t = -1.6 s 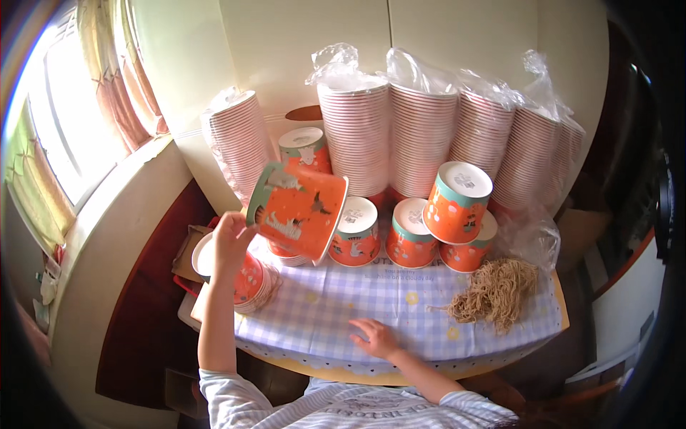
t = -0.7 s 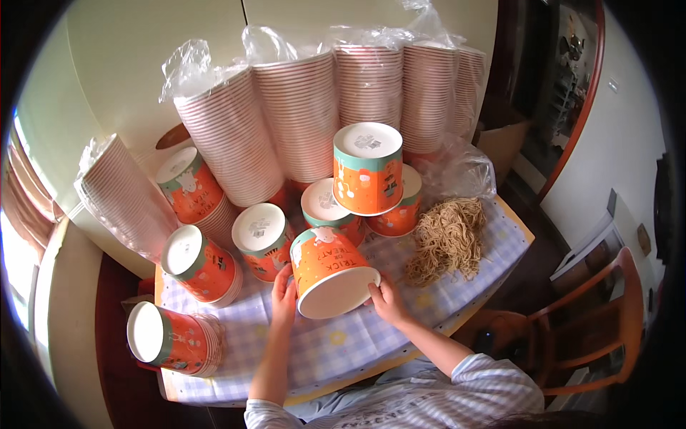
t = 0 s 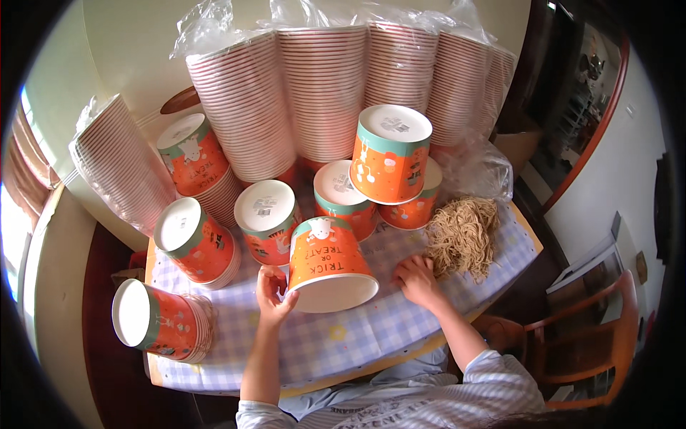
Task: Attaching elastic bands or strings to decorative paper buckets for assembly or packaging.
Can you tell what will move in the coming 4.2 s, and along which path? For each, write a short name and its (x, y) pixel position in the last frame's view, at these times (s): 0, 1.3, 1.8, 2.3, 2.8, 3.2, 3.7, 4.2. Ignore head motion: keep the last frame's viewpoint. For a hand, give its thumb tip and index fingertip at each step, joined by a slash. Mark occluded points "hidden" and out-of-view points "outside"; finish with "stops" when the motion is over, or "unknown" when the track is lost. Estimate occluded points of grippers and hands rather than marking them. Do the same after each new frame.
piece of tan twine: (403, 281) (369, 316) (389, 286) (364, 314) (395, 287) (385, 284) (383, 284) (379, 283)
left hand: (298, 292)/(279, 275) (370, 321)/(364, 318) (327, 300)/(332, 311) (365, 320)/(361, 319) (365, 309)/(358, 291) (365, 310)/(361, 285) (367, 306)/(364, 284) (370, 291)/(368, 289)
right hand: (397, 282)/(398, 276) (376, 318)/(373, 313) (448, 266)/(442, 261) (367, 329)/(364, 312) (393, 288)/(393, 286) (387, 285)/(387, 279) (384, 285)/(383, 279) (383, 285)/(380, 279)

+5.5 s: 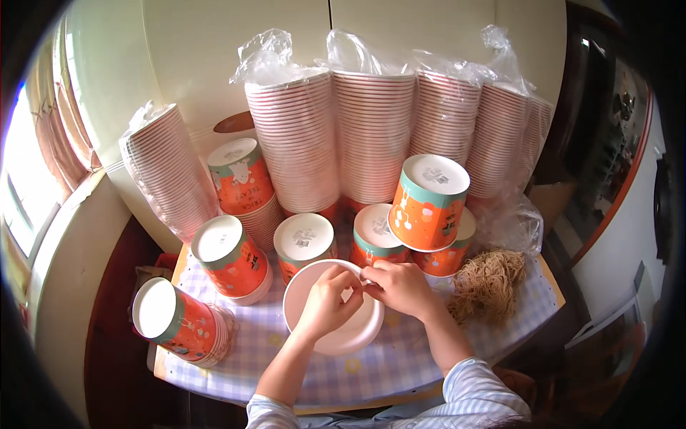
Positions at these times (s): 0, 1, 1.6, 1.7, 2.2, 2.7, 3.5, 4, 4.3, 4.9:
orange trick-or-treat paper bucket: (333, 307) (327, 293) (331, 294) (334, 295) (339, 291) (333, 293) (353, 294) stops
piece of tan twine: (362, 283) (373, 282) (363, 283) (366, 288) (389, 287) (383, 283) (390, 284) (391, 283) (388, 283) (379, 286)
left hand: (359, 293)/(356, 288) (376, 316)/(365, 310) (368, 297)/(359, 291) (369, 299)/(363, 291) (358, 302)/(357, 294) (366, 295)/(362, 292) (380, 272)/(383, 275) (387, 285)/(385, 286) (384, 285)/(383, 285) (378, 286)/(376, 284)
right hand: (367, 288)/(367, 274) (369, 275)/(366, 273) (363, 285)/(361, 286) (365, 290)/(364, 293) (388, 282)/(387, 274) (394, 284)/(390, 276) (398, 287)/(397, 277) (402, 277)/(397, 279) (396, 282)/(389, 277) (386, 299)/(384, 295)

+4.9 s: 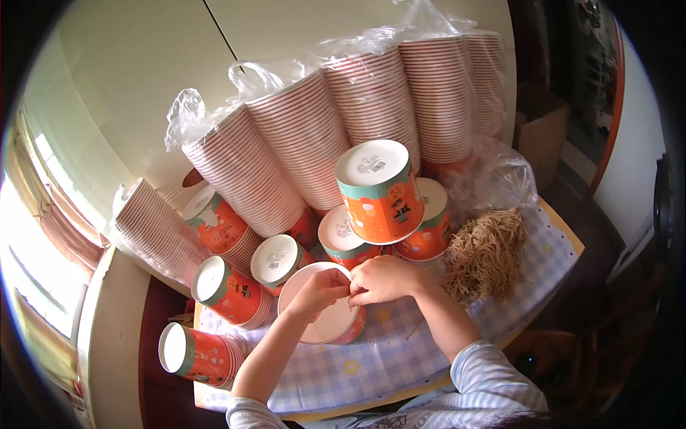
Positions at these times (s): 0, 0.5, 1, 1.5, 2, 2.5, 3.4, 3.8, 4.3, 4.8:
right hand: (359, 302)/(360, 297) (354, 286)/(348, 273) (360, 285)/(351, 271) (359, 286)/(352, 270) (358, 285)/(352, 270) (358, 286)/(353, 271) (361, 284)/(355, 267) (360, 283)/(358, 266) (362, 283)/(355, 268) (361, 284)/(356, 272)

